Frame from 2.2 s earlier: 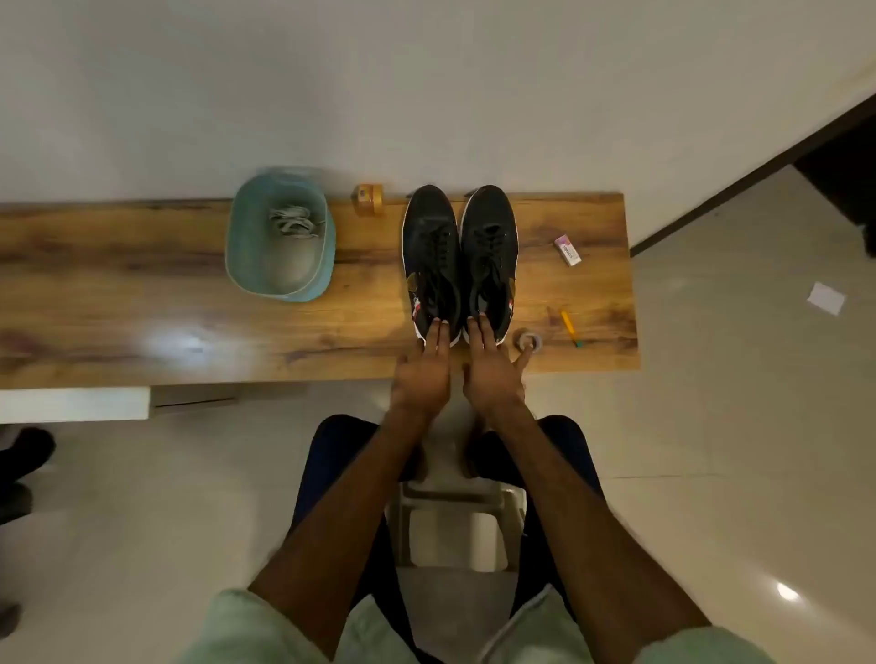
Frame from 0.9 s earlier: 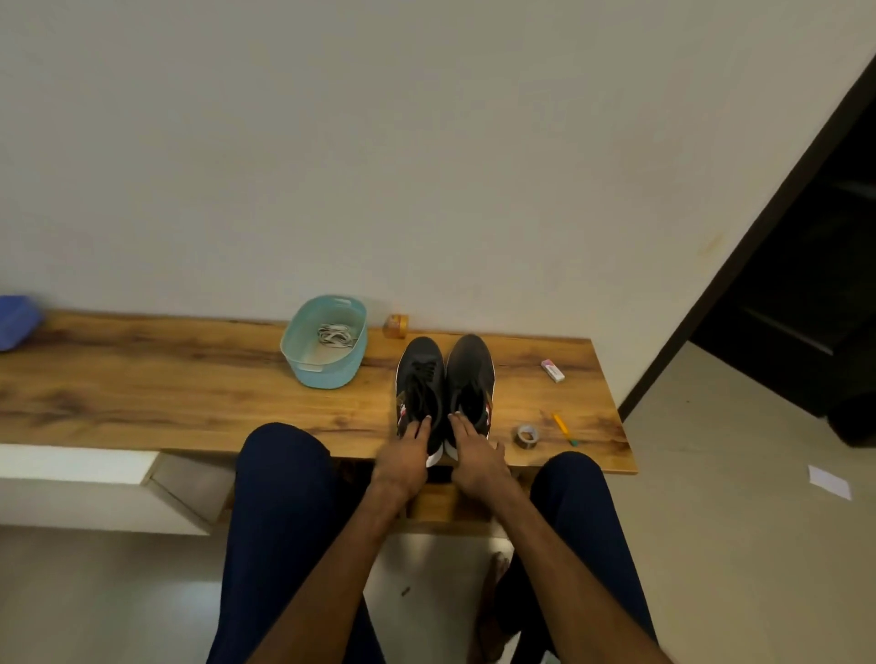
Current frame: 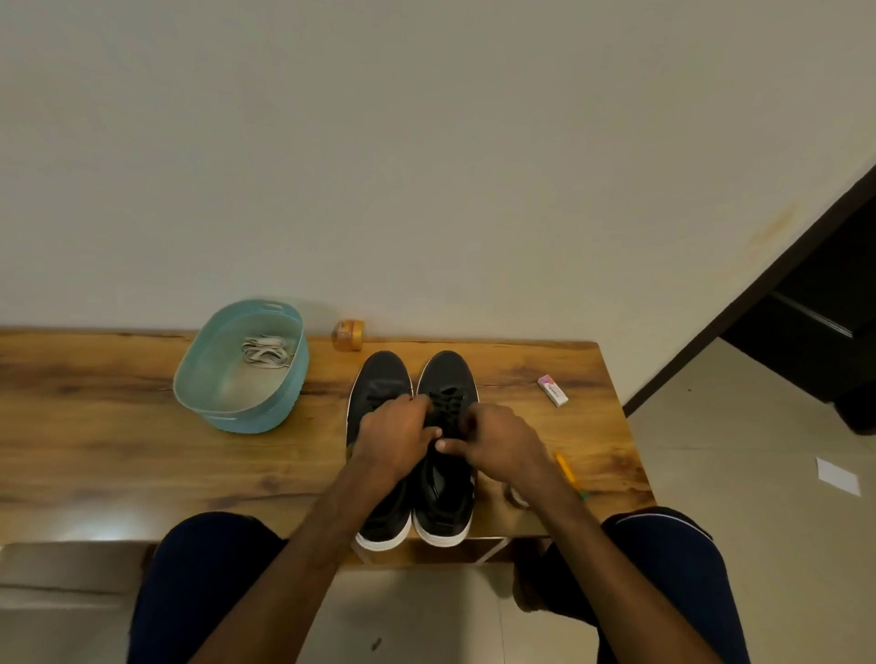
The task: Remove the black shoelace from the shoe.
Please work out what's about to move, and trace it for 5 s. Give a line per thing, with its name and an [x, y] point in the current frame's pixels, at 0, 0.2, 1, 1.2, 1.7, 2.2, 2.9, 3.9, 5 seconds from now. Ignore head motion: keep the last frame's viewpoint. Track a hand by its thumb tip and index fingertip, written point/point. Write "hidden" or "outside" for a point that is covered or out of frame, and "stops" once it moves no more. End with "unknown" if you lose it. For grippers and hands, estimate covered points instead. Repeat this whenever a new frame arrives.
black shoelace: [448, 408] [445, 409] [461, 393] [444, 406] [471, 391] [452, 408] [437, 411] [445, 419] [450, 399]
left hand: [437, 423]/[428, 407] [427, 408]/[429, 407] [413, 391]/[407, 360] [425, 417]/[419, 409] [436, 424]/[420, 429] [438, 401]/[441, 399] [397, 374]/[383, 361] [448, 429]/[446, 422] [433, 380]/[441, 407]
right hand: [437, 443]/[458, 434] [450, 431]/[459, 422] [514, 378]/[521, 365] [468, 406]/[462, 380] [539, 350]/[534, 356] [450, 433]/[455, 420] [451, 424]/[452, 418] [452, 441]/[456, 427] [494, 358]/[483, 394]

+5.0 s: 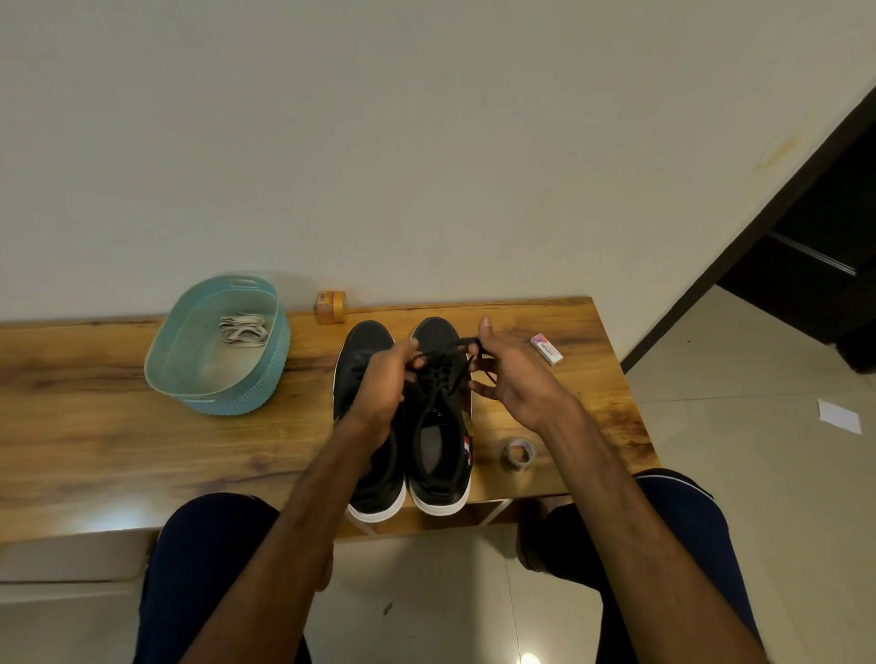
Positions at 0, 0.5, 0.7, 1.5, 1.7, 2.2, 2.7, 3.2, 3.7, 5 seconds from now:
black shoelace: [442, 366] [441, 358] [439, 360] [432, 377] [441, 373] [445, 370] [438, 369] [440, 368] [445, 367] [420, 377]
left hand: [415, 345]/[425, 371] [345, 303]/[357, 324] [299, 298]/[312, 307] [402, 377]/[382, 346] [436, 405]/[426, 370] [427, 388]/[433, 367] [414, 364]/[413, 363] [416, 349]/[415, 361] [450, 379]/[442, 367] [347, 345]/[337, 341]
right hand: [478, 316]/[468, 355] [498, 303]/[485, 319] [513, 298]/[497, 305] [445, 397]/[464, 373] [439, 419]/[456, 381] [452, 409]/[469, 378] [457, 408]/[468, 381] stops

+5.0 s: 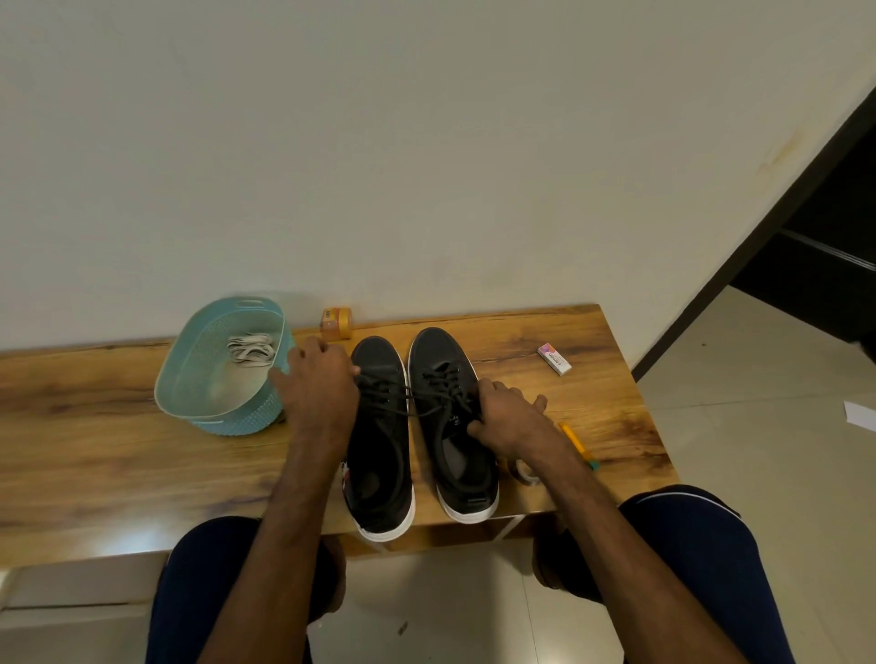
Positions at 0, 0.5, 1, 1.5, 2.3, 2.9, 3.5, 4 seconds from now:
black shoelace: [426, 392] [438, 386] [441, 382] [444, 377] [444, 379] [444, 380] [446, 378] [475, 377]
left hand: [352, 362]/[341, 358] [396, 377]/[394, 357] [454, 425]/[446, 383] [451, 423]/[446, 380] [446, 442]/[443, 386] stops
right hand: [467, 423]/[477, 393] [468, 423]/[477, 392] [453, 413]/[452, 380] [445, 399]/[446, 403] [451, 409]/[448, 403] [447, 401]/[447, 388] [456, 394]/[455, 378] [513, 348]/[510, 345]

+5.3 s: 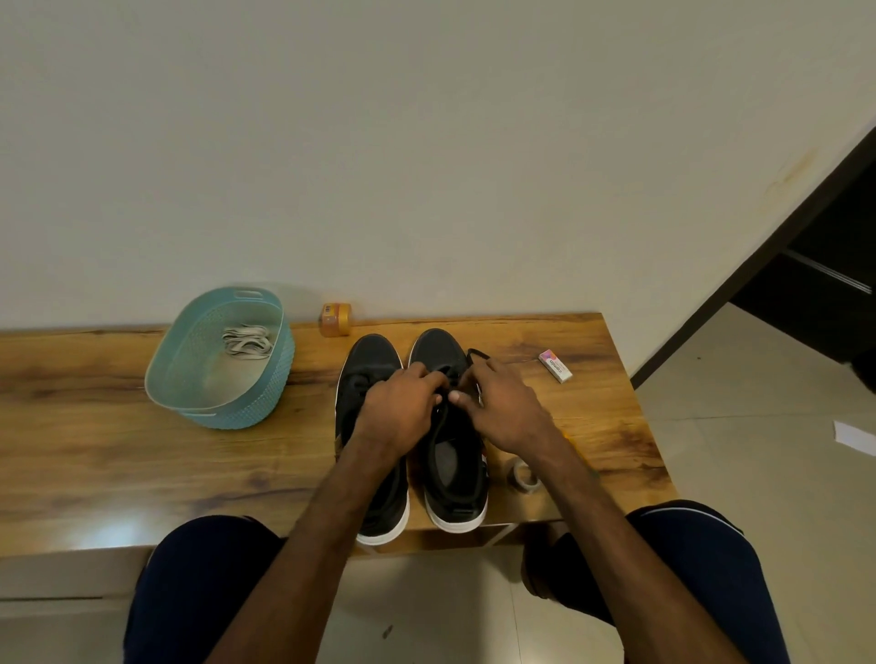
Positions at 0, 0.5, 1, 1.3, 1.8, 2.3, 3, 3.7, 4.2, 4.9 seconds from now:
black shoelace: [450, 379] [453, 384] [443, 384] [453, 384] [447, 383] [422, 384] [425, 386] [442, 384] [454, 384] [472, 377]
left hand: [439, 390]/[442, 377] [431, 378]/[424, 386] [404, 357]/[405, 364] [443, 387]/[440, 387] [420, 386]/[425, 365] [290, 354]/[292, 350] [328, 340]/[327, 343] [441, 436]/[439, 388] stops
right hand: [447, 400]/[460, 387] [464, 420]/[481, 404] [464, 415]/[474, 410] [458, 428]/[472, 392] [461, 431]/[473, 402] [461, 431]/[473, 397] [461, 430]/[474, 392] [449, 401]/[442, 379] [456, 370]/[458, 388] [517, 344]/[505, 346]

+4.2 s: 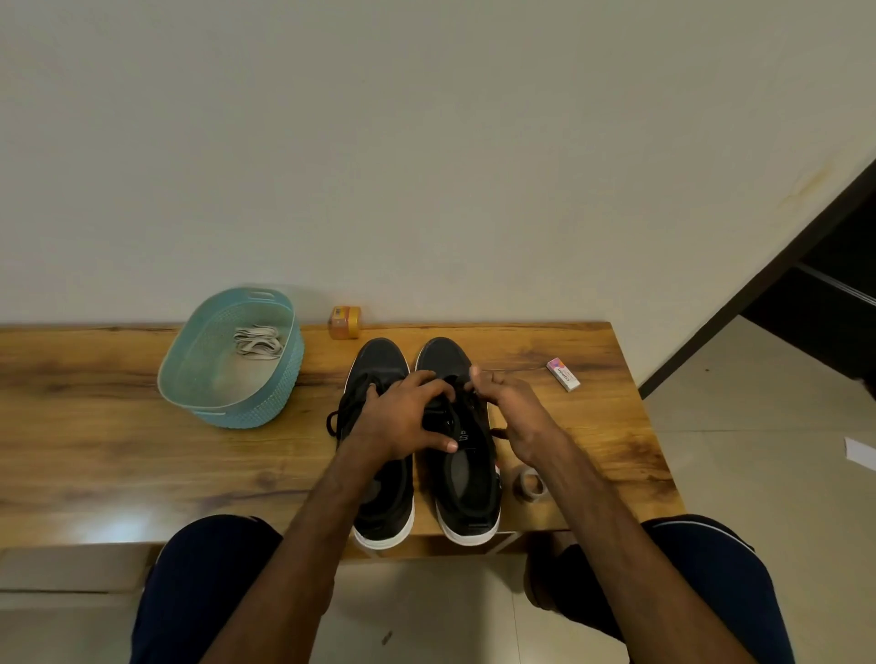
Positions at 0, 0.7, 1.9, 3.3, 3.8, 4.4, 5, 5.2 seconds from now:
black shoelace: [463, 390] [480, 383] [455, 389] stops
left hand: [455, 447]/[453, 397] [454, 441]/[448, 394] [455, 445]/[442, 393] [446, 386]/[445, 375] [459, 402]/[453, 384] [455, 400]/[449, 392] [450, 388]/[446, 374] [438, 370]/[434, 374]
right hand: [465, 376]/[466, 393] [526, 352]/[514, 353] [472, 399]/[464, 393] [466, 436]/[475, 411] [470, 409]/[473, 404] [473, 421]/[488, 406] stops

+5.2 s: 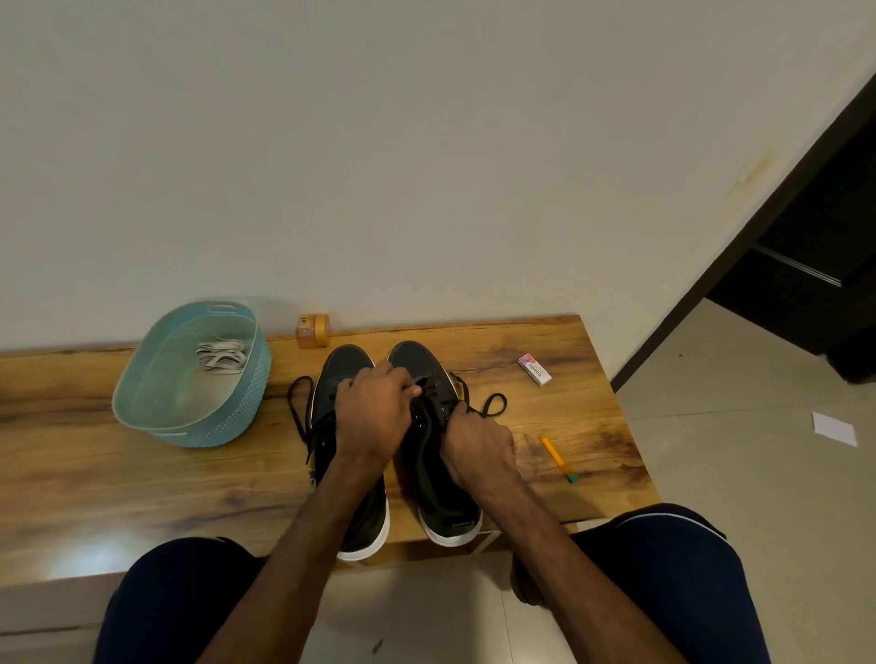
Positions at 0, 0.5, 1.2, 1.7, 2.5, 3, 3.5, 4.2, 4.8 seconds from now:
black shoelace: [430, 393] [431, 394] [399, 399] [424, 393] [396, 406] [421, 396] [422, 394] [453, 393] [467, 387]
left hand: [406, 374]/[402, 379] [419, 399]/[426, 374] [296, 371]/[287, 363] [410, 398]/[405, 388] [363, 392]/[348, 360] [432, 452]/[419, 390] [432, 453]/[419, 396] stops
right hand: [447, 426]/[461, 406] [443, 428]/[459, 408] [443, 436]/[463, 400] [439, 441]/[455, 404] [428, 409]/[419, 376] [430, 398]/[425, 398] [426, 397]/[424, 389] [469, 360]/[466, 356] [520, 353]/[525, 343]

